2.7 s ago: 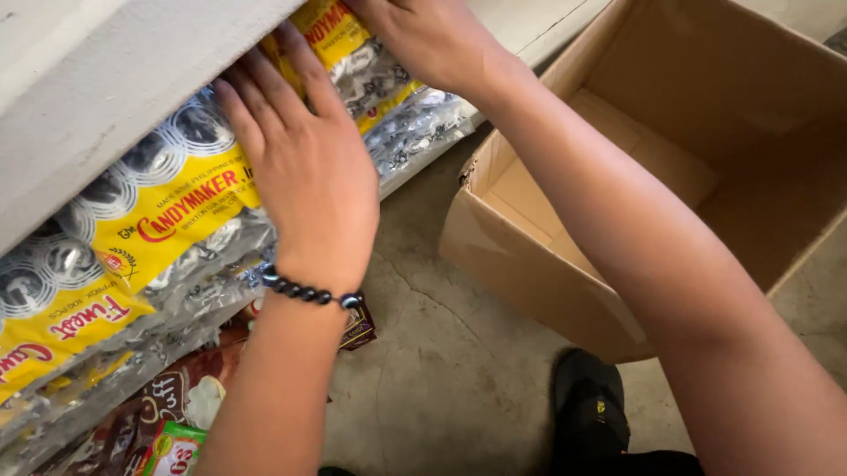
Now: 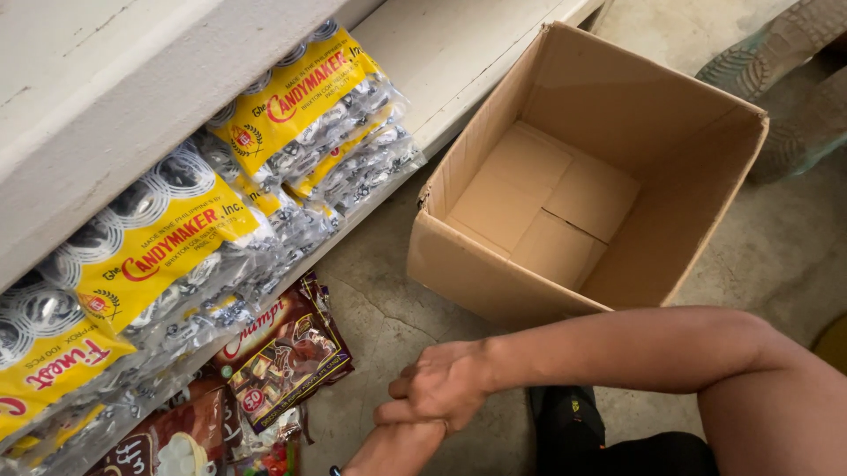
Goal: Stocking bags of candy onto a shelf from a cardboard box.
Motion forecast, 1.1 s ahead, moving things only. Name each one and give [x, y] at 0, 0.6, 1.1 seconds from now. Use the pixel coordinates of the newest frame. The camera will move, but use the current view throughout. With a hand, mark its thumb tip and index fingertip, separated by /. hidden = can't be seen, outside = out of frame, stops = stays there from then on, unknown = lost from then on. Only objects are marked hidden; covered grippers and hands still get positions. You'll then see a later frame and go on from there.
open cardboard box: [582, 185] [597, 179] [587, 156]
left hand: [450, 473]/[453, 438] [412, 433]/[424, 389] [360, 401]/[360, 366]
right hand: [434, 430]/[385, 420] [498, 263]/[498, 216] [482, 277]/[471, 228]

